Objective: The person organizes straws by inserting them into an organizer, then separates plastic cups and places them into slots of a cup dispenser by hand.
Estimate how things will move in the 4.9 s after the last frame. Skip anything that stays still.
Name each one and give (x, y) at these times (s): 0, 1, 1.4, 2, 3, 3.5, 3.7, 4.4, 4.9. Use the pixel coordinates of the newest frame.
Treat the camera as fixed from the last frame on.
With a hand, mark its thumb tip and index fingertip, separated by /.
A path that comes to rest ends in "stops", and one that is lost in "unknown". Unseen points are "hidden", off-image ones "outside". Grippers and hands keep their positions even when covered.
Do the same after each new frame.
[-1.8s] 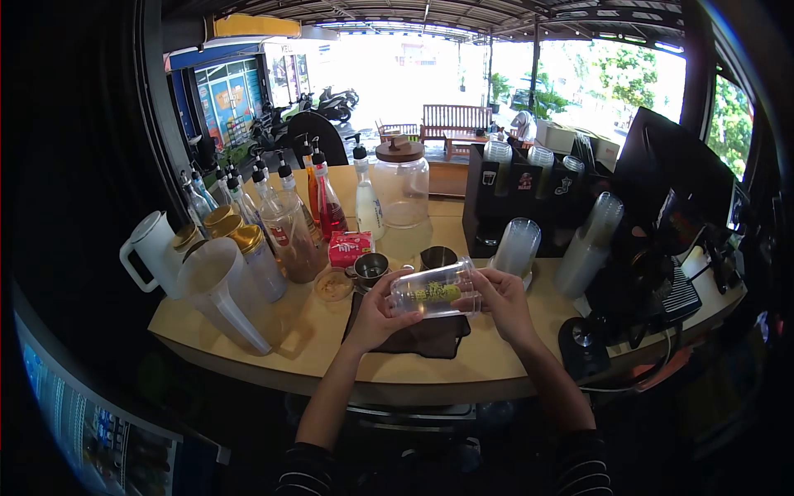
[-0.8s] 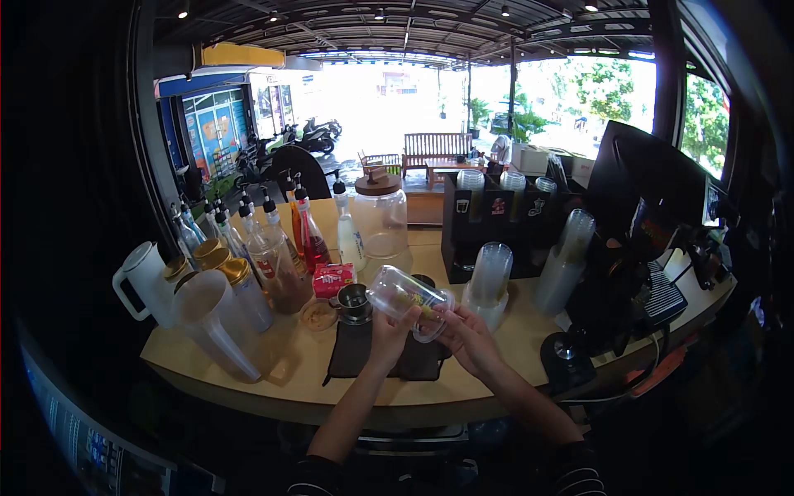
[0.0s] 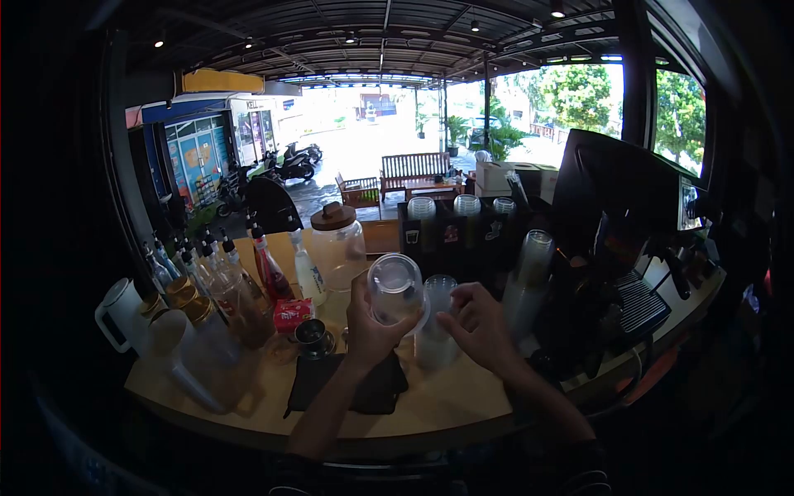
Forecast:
clear plastic cup with yellow logo: (397, 289) (510, 189) (504, 193) (502, 205) (498, 212) stops
clear plastic cup with yellow logo: (438, 305) (438, 305) (438, 305) (438, 305) (440, 306) (442, 313) (445, 312) (369, 319) (324, 342)
left hand: (423, 312)/(385, 270) (468, 243)/(452, 215) (468, 247)/(453, 214) (470, 247)/(454, 215) (447, 357)/(415, 305) (446, 359)/(413, 316) (447, 362)/(415, 317) (353, 338)/(322, 287) (312, 359)/(299, 330)
right hand: (438, 322)/(455, 291) (503, 175)/(507, 167) (500, 201)/(501, 184) (499, 213)/(500, 194) (433, 345)/(454, 301) (428, 355)/(453, 310) (428, 355)/(456, 310) (401, 354)/(399, 292) (358, 345)/(348, 329)

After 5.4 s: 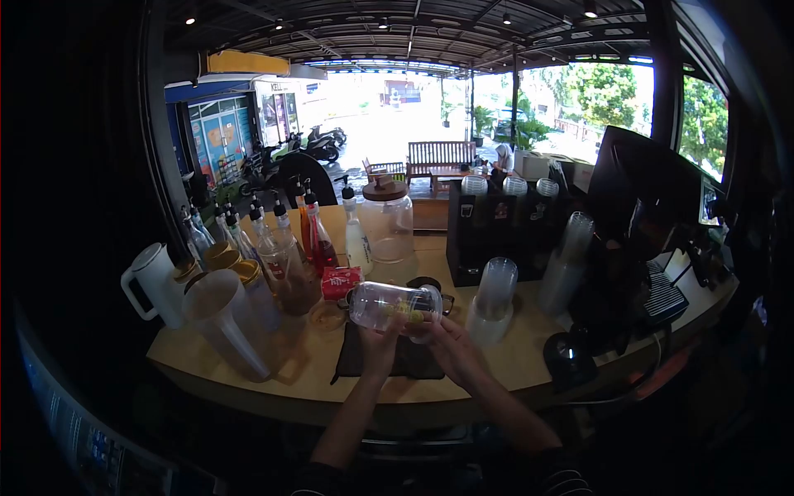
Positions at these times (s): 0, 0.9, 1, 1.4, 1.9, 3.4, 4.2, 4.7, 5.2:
clear plastic cup with yellow logo: (396, 310) (535, 166) (534, 162) (519, 172) (512, 186) stops
clear plastic cup with yellow logo: (496, 286) (496, 286) (496, 286) (496, 286) (496, 286) (496, 290) (498, 277) (442, 281) (404, 290)
left hand: (398, 313)/(383, 290) (505, 227)/(489, 185) (493, 223)/(480, 187) (484, 223)/(472, 190) (486, 225)/(475, 190) (491, 323)/(474, 294) (492, 331)/(476, 299) (442, 301)/(417, 258) (397, 320)/(376, 283)
right hand: (436, 323)/(416, 312) (538, 181)/(543, 146) (536, 168)/(539, 136) (515, 171)/(514, 155) (509, 194)/(507, 180) (476, 322)/(502, 289) (479, 312)/(506, 281) (467, 308)/(472, 256) (445, 298)/(438, 289)

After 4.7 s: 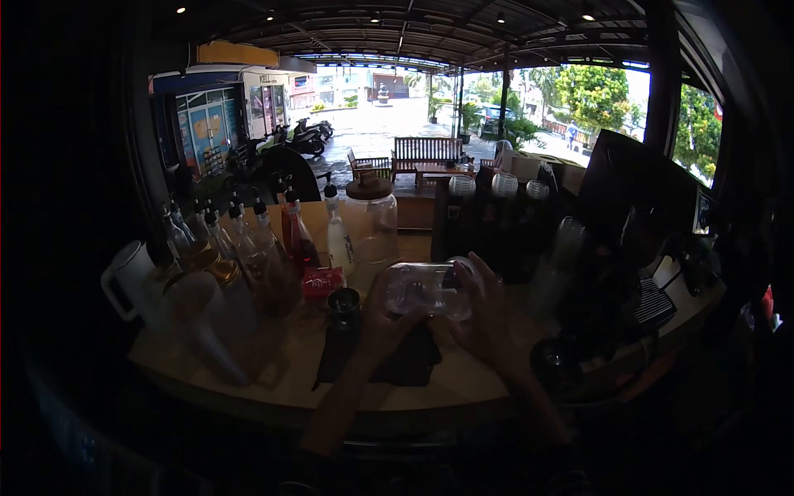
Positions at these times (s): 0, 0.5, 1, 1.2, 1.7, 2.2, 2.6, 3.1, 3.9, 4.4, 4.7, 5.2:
clear plastic cup with yellow logo: (428, 290) (388, 298) (397, 314) (399, 313) (405, 308) (413, 277) (459, 215) (486, 164) (456, 181) (454, 186) (464, 184) (462, 188)
left hand: (428, 311)/(402, 264) (380, 329)/(358, 289) (391, 341)/(374, 296) (392, 340)/(375, 297) (405, 333)/(382, 287) (429, 292)/(405, 263) (478, 231)/(447, 187) (474, 219)/(457, 185) (467, 226)/(457, 194) (467, 226)/(458, 193) (476, 228)/(463, 197) (486, 350)/(459, 305)
right hand: (453, 317)/(460, 264) (431, 307)/(423, 297) (439, 309)/(423, 304) (440, 310)/(425, 304) (448, 305)/(428, 300) (455, 300)/(438, 286) (505, 236)/(511, 203) (491, 169)/(499, 136) (452, 192)/(449, 170) (450, 193)/(449, 171) (462, 184)/(465, 160) (468, 327)/(493, 290)

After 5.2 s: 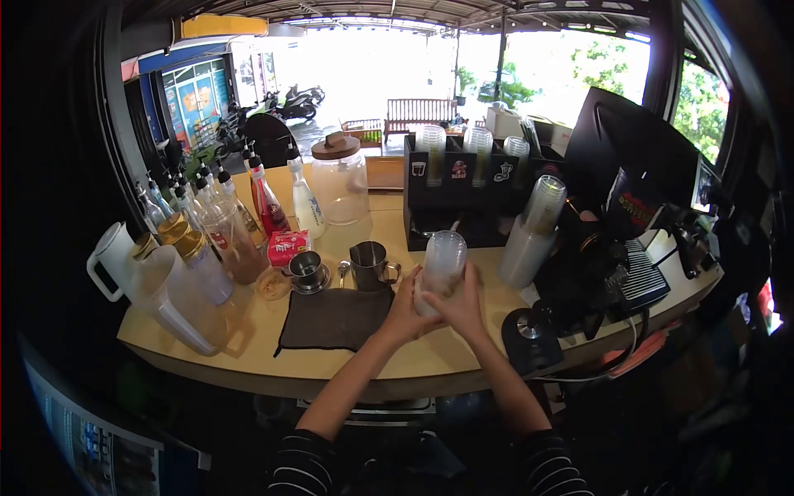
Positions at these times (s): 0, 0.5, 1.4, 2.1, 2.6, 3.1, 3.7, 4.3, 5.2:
clear plastic cup with yellow logo: (443, 263) (439, 275) (418, 252) (298, 329) (294, 337) (303, 334) (314, 333) (326, 277) (521, 114)
left hand: (448, 320)/(421, 268) (445, 318)/(417, 274) (410, 316)/(367, 257) (288, 357)/(278, 307) (290, 365)/(269, 310) (298, 355)/(292, 314) (303, 340)/(300, 310) (349, 299)/(312, 251) (480, 183)/(464, 146)
right hand: (427, 294)/(457, 253) (416, 311)/(447, 276) (425, 290)/(460, 237) (340, 332)/(327, 318) (329, 315)/(321, 311) (338, 336)/(331, 311) (349, 334)/(344, 311) (387, 312)/(404, 266) (517, 114)/(523, 82)

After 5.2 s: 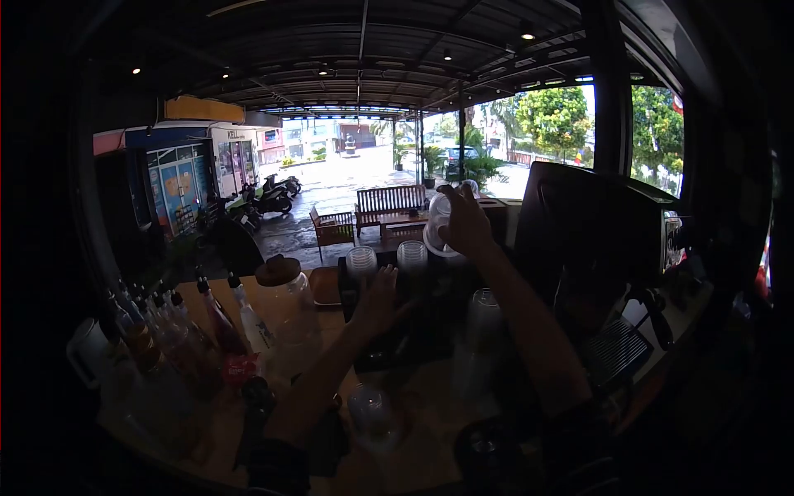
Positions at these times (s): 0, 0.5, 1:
clear plastic cup with yellow logo: (445, 226) (457, 234) (455, 243)
left hand: (412, 306)/(393, 267) (418, 321)/(394, 270) (417, 320)/(394, 270)
right hand: (440, 227)/(443, 187) (451, 220)/(452, 203) (446, 251)/(451, 226)

